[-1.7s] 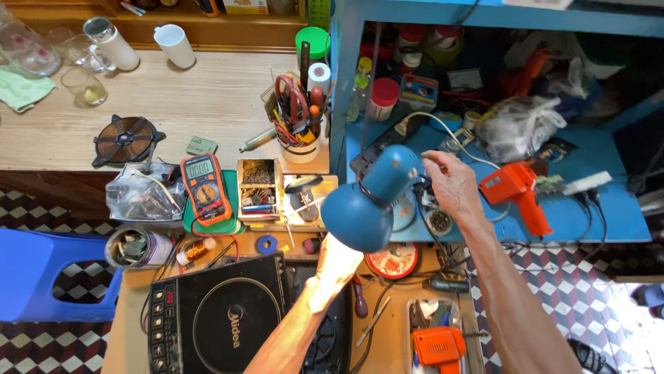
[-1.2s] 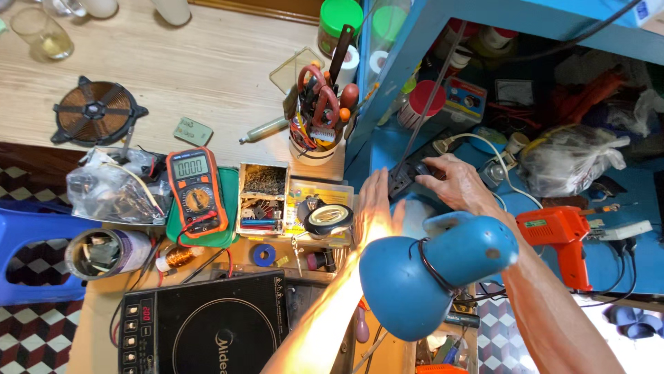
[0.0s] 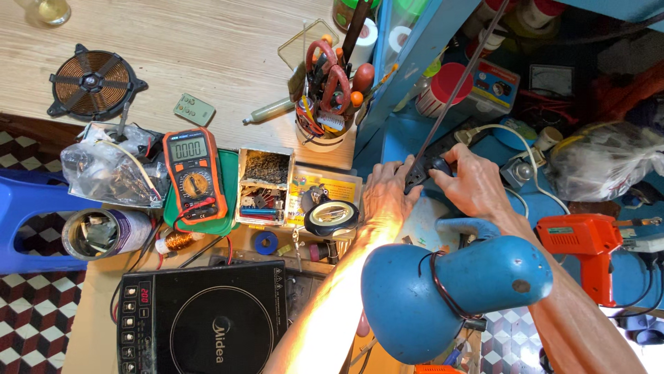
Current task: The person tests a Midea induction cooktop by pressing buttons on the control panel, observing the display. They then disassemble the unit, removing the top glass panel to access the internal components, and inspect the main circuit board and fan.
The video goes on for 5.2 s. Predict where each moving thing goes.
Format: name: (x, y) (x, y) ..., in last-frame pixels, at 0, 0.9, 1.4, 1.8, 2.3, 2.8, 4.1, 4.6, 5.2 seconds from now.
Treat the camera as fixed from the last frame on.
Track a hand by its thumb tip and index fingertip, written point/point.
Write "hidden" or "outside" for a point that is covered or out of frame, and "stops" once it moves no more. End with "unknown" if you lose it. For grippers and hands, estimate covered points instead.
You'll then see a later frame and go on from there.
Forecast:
black Midea cooktop glass top panel: (205, 327) (205, 327) (205, 327) (205, 327) (198, 316) (212, 304) (196, 311) (205, 329) (218, 321)
left hand: (420, 191)/(410, 156) (353, 324)/(351, 311) outside outside (166, 201)/(141, 175) (64, 328)/(70, 319) (80, 312)/(104, 312) (110, 318)/(122, 323) (99, 313)/(123, 312)
right hand: (433, 174)/(448, 162) (407, 351)/(413, 336) outside outside outside/(242, 360) (269, 341)/(279, 334) (236, 356)/(261, 344) outside/(232, 368) outside/(254, 365)

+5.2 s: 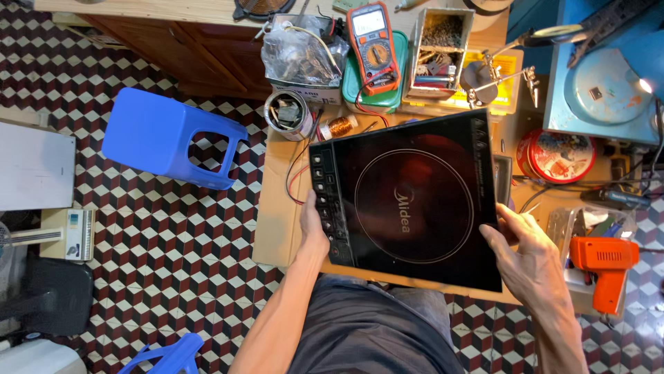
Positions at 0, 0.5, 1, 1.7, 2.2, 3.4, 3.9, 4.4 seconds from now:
black Midea cooktop glass top panel: (405, 203) (425, 252) (413, 277) (404, 246) (389, 226) (359, 183) stops
yellow main circuit board with heatsink: hidden (424, 184) (424, 184) (424, 184) hidden (402, 207) stops
left hand: (312, 191)/(327, 193) (298, 189)/(310, 202) (289, 207)/(302, 232) (303, 188)/(324, 191) (352, 186)/(353, 188) (370, 249)/(347, 219) stops
right hand: (485, 231)/(501, 203) (490, 277)/(495, 265) (502, 313)/(506, 290) (481, 273)/(495, 265) (408, 215)/(439, 170) (378, 233)/(379, 226) stops

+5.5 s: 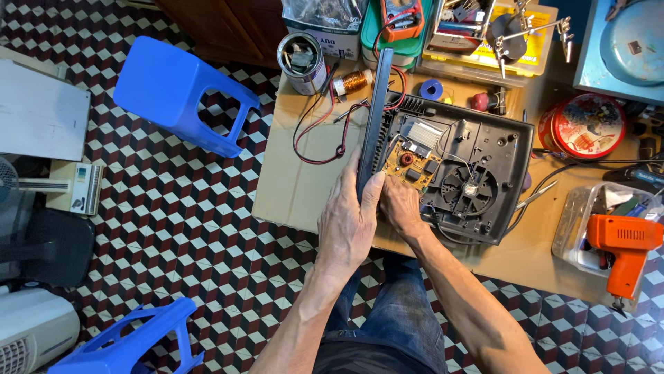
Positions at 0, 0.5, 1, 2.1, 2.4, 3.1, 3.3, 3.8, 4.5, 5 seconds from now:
black Midea cooktop glass top panel: (375, 123) (344, 141) (242, 236) (189, 103) (184, 89) (219, 91) (262, 96) (284, 96) stops
yellow main circuit board with heatsink: (411, 164) (425, 189) stops
blue plastic stool: (183, 96) (183, 96) (183, 96) (183, 96) (183, 96) (261, 112) (312, 95) (264, 173) stops
left hand: (378, 176)/(358, 147) (341, 189)/(332, 186) (181, 284)/(207, 293) (171, 130)/(185, 135) (167, 123)/(181, 125) (214, 132)/(214, 140) (261, 137)/(267, 146) (310, 146)/(313, 151) (255, 166)/(266, 168) (194, 226)/(209, 217)
right hand: (383, 192)/(386, 186) (387, 216)/(393, 209) (339, 226)/(344, 201) (241, 138)/(250, 146) (240, 121)/(242, 134) (268, 106)/(265, 117) (308, 95)/(306, 107) (256, 100)/(278, 97) (247, 148)/(255, 145) (183, 228)/(187, 202)

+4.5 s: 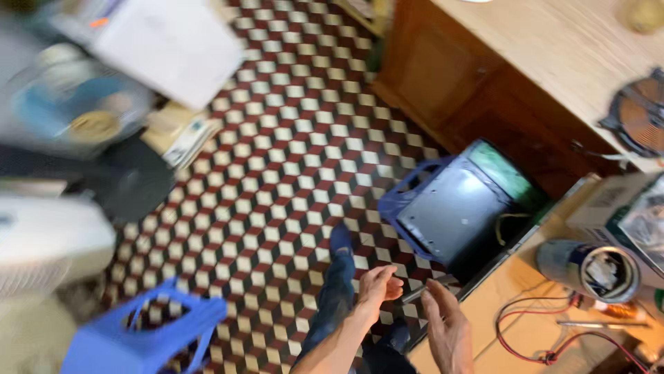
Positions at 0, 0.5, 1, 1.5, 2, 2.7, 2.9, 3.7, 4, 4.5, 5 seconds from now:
left hand: (389, 269)/(394, 270) (316, 370)/(330, 348) outside outside outside outside outside outside outside outside outside
right hand: (426, 294)/(429, 284) outside outside outside outside outside outside outside outside outside outside

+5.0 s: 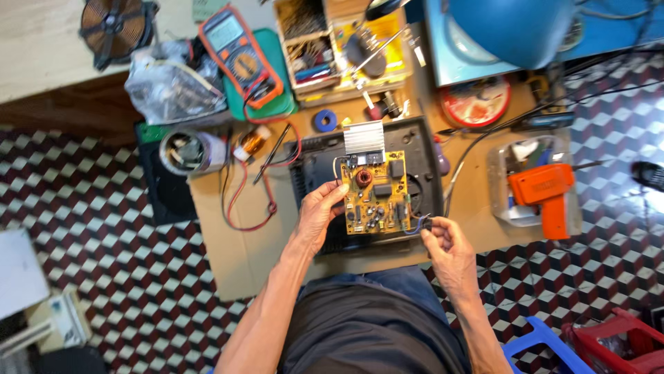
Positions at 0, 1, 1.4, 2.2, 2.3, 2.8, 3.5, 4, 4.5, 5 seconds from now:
yellow main circuit board with heatsink: (373, 189) (401, 128) (398, 130) (400, 128) (397, 131) (395, 132) (382, 132) (390, 128) (414, 120) (421, 114)
left hand: (342, 189)/(347, 188) (377, 139)/(378, 134) (374, 136)/(375, 131) (376, 135)/(379, 130) (373, 138)/(376, 134) (370, 142)/(372, 137) (357, 142)/(360, 135) (363, 131)/(365, 129) (383, 115)/(386, 111) (389, 109)/(392, 107)
right hand: (423, 234)/(427, 223) (461, 151)/(453, 151) (450, 154)/(443, 155) (454, 151)/(448, 151) (455, 152)/(449, 151) (456, 152)/(448, 149) (441, 160)/(439, 152) (441, 160)/(437, 156) (454, 96)/(447, 87) (459, 82)/(453, 79)

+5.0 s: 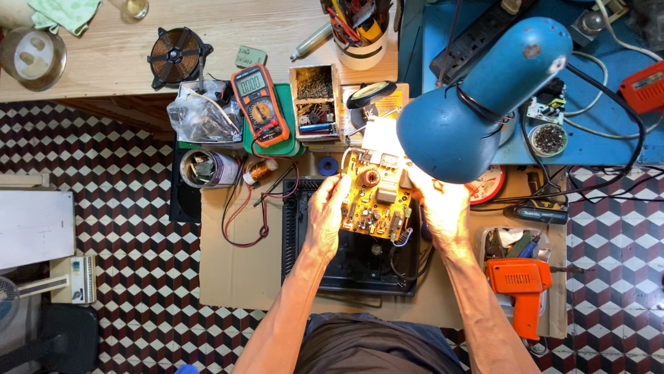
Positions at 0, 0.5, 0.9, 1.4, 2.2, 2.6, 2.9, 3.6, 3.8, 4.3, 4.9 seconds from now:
yellow main circuit board with heatsink: (378, 191) (375, 187) (371, 186) (362, 168) (368, 161) (367, 162) (368, 162) (367, 162) (366, 162) (365, 166) (363, 195)
left hand: (346, 181)/(353, 177) (341, 176)/(348, 173) (340, 174)/(345, 171) (341, 144)/(343, 142) (358, 133)/(358, 129) (358, 133)/(358, 131) (360, 133)/(359, 129) (358, 134)/(357, 130) (357, 135)/(356, 131) (352, 139)/(352, 136) (354, 192)/(340, 175)
right hand: (413, 173)/(413, 167) (418, 173)/(415, 180) (414, 176)/(413, 175) (409, 180)/(402, 180) (411, 184)/(403, 181) (412, 186)/(403, 185) (411, 185)/(402, 182) (409, 184)/(400, 183) (408, 185)/(400, 184) (399, 187)/(398, 185) (377, 194)/(380, 187)

